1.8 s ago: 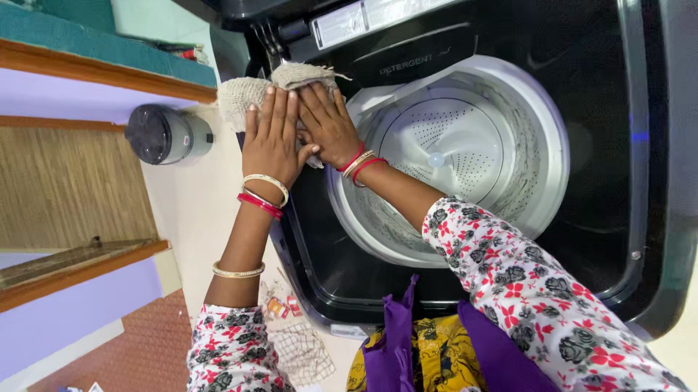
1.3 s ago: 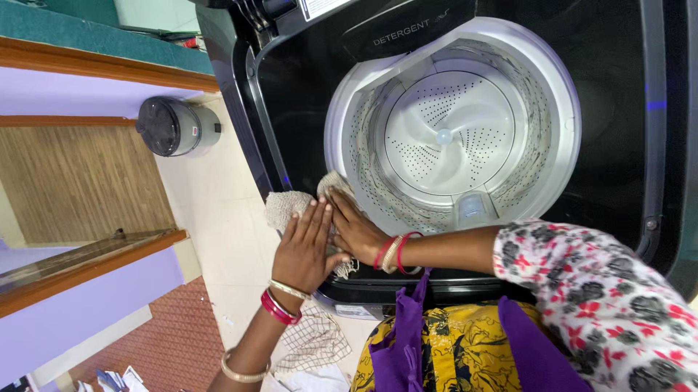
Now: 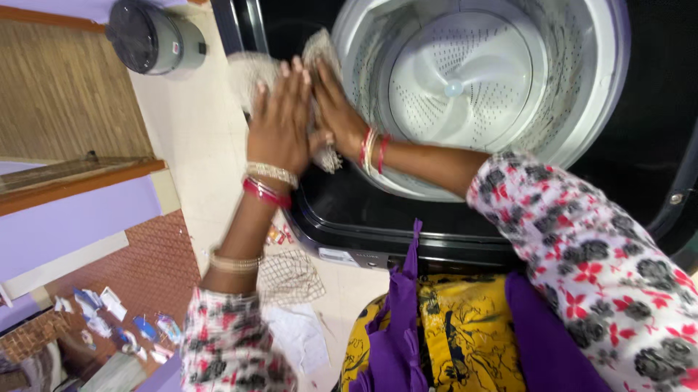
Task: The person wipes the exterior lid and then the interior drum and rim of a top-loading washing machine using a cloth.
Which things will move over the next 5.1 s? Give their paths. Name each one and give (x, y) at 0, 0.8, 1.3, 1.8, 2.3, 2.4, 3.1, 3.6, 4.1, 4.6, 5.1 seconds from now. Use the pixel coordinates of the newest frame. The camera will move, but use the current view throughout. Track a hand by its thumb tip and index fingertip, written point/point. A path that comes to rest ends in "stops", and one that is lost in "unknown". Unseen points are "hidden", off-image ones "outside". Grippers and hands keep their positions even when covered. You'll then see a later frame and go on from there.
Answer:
beige cleaning cloth: (289, 87) (493, 218) (437, 196) (537, 190) (459, 202) (566, 196) (347, 191) (315, 25) (312, 5) (324, 145) (460, 185)
left hand: (336, 140)/(307, 81) (498, 231)/(482, 201) (455, 207)/(448, 185) (539, 206)/(518, 183) (485, 226)/(485, 198) (581, 233)/(592, 205) (390, 238)/(361, 176) (345, 82)/outside (337, 51)/outside (365, 183)/(336, 130) (471, 214)/(452, 176)
right hand: (314, 116)/(313, 66) (492, 223)/(479, 200) (445, 206)/(432, 180) (526, 203)/(520, 167) (471, 217)/(464, 178) (573, 224)/(566, 185) (369, 210)/(366, 163) (314, 55)/(338, 5) (315, 25)/outside (351, 172)/(342, 133) (478, 189)/(457, 165)

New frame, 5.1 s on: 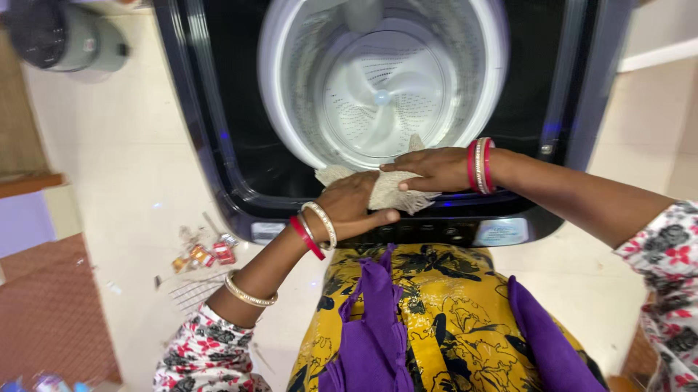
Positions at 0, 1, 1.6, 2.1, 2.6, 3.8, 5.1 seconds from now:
beige cleaning cloth: (384, 185) (551, 62) (539, 84) outside outside outside outside
left hand: (394, 214)/(376, 176) (603, 122)/(549, 81) (592, 138)/(536, 102) (677, 22)/outside outside outside (378, 28)/outside
right hand: (400, 190)/(381, 166) (554, 112)/(522, 73) (567, 118)/(527, 88) outside outside outside outside

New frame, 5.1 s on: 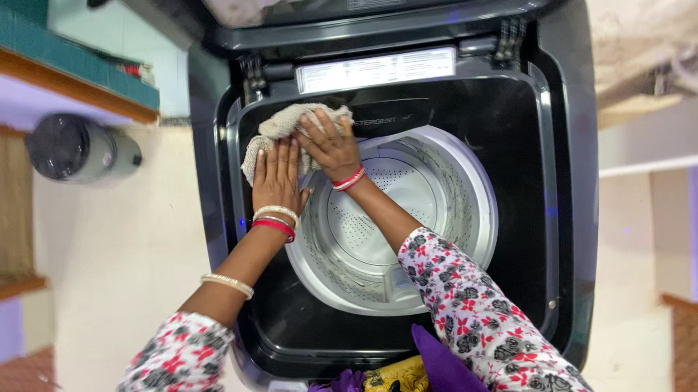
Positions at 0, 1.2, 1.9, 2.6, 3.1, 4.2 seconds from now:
beige cleaning cloth: (289, 131) (392, 92) (274, 124) (354, 95) (318, 95) (220, 199)
left hand: (310, 188)/(293, 137) (365, 141)/(378, 95) (268, 166)/(263, 110) (308, 109)/(341, 79) (316, 140)/(302, 80) (233, 219)/(206, 163)
right hand: (312, 141)/(301, 129) (395, 110)/(395, 87) (289, 129)/(273, 114) (328, 115)/(358, 90) (321, 119)/(316, 97) (213, 222)/(222, 176)

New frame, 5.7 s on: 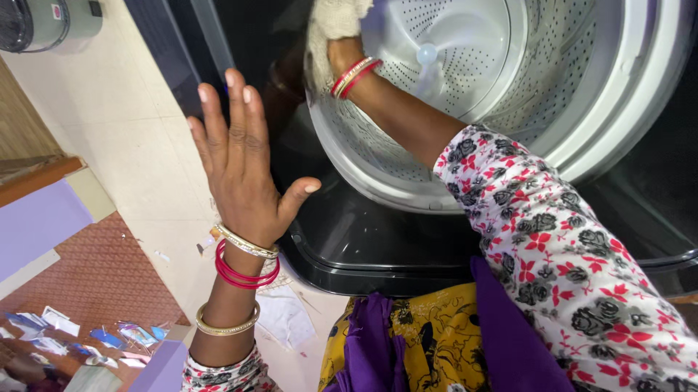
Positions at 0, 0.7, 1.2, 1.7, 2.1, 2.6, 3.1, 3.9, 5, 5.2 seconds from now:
beige cleaning cloth: (333, 27) (373, 156) (350, 140) (389, 184) (330, 113) (473, 187) (347, 55) (409, 186) (508, 158) (513, 154)
left hand: (320, 181)/(247, 91) (323, 172)/(255, 98) (328, 177)/(262, 99) (335, 166)/(263, 96) (336, 160)/(264, 88) (352, 157)/(284, 86) (358, 168)/(288, 99) (356, 169)/(290, 102) unknown
right hand: (325, 69)/(342, 40) (379, 132)/(358, 140) (335, 127)/(341, 115) (377, 192)/(372, 187) (326, 135)/(323, 101) (504, 198)/(472, 187) (332, 82)/(343, 62) (416, 203)/(396, 190) (533, 172)/(513, 151) (537, 174)/(524, 153)

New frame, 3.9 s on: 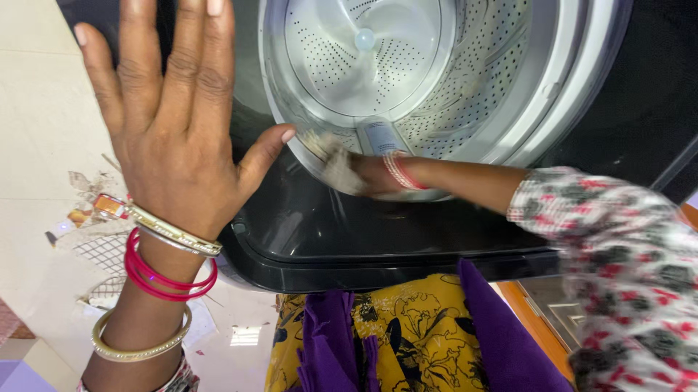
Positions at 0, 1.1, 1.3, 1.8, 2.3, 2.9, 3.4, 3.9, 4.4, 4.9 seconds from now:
beige cleaning cloth: (336, 163) (432, 152) (437, 150) (521, 72) (534, 1) outside outside outside outside outside
right hand: (340, 183)/(320, 165) (452, 170)/(436, 147) (454, 173)/(445, 150) (551, 68)/(524, 40) (544, 61)/(513, 19) outside outside outside outside outside

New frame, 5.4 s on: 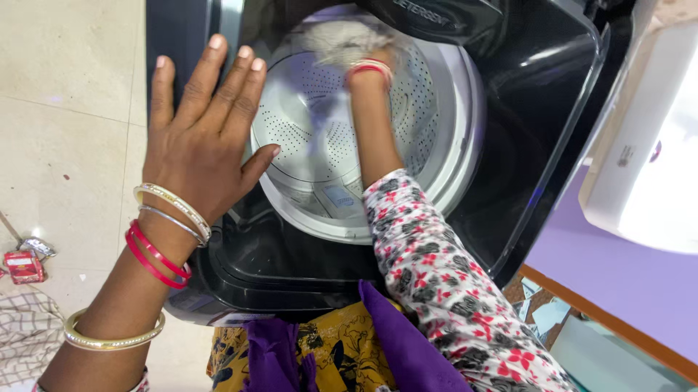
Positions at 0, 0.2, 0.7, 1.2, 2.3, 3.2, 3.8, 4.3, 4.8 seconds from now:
beige cleaning cloth: (347, 41) (358, 29) (311, 212) (292, 95) (321, 72) (283, 114) (469, 128) (454, 122) (320, 71)
left hand: (274, 150)/(254, 64) (279, 150)/(260, 63) (285, 156)/(263, 75) (284, 154)/(264, 75) (271, 158)/(260, 90) (280, 154)/(274, 100) (274, 157)/(269, 102) (265, 167)/(249, 91) (276, 168)/(265, 91)
right hand: (384, 27)/(364, 24) (379, 27)/(357, 24) (303, 212)/(307, 212) (290, 132)/(283, 108) (338, 54)/(329, 53) (284, 115)/(278, 109) (450, 181)/(432, 162) (431, 165)/(422, 143) (349, 61)/(333, 66)

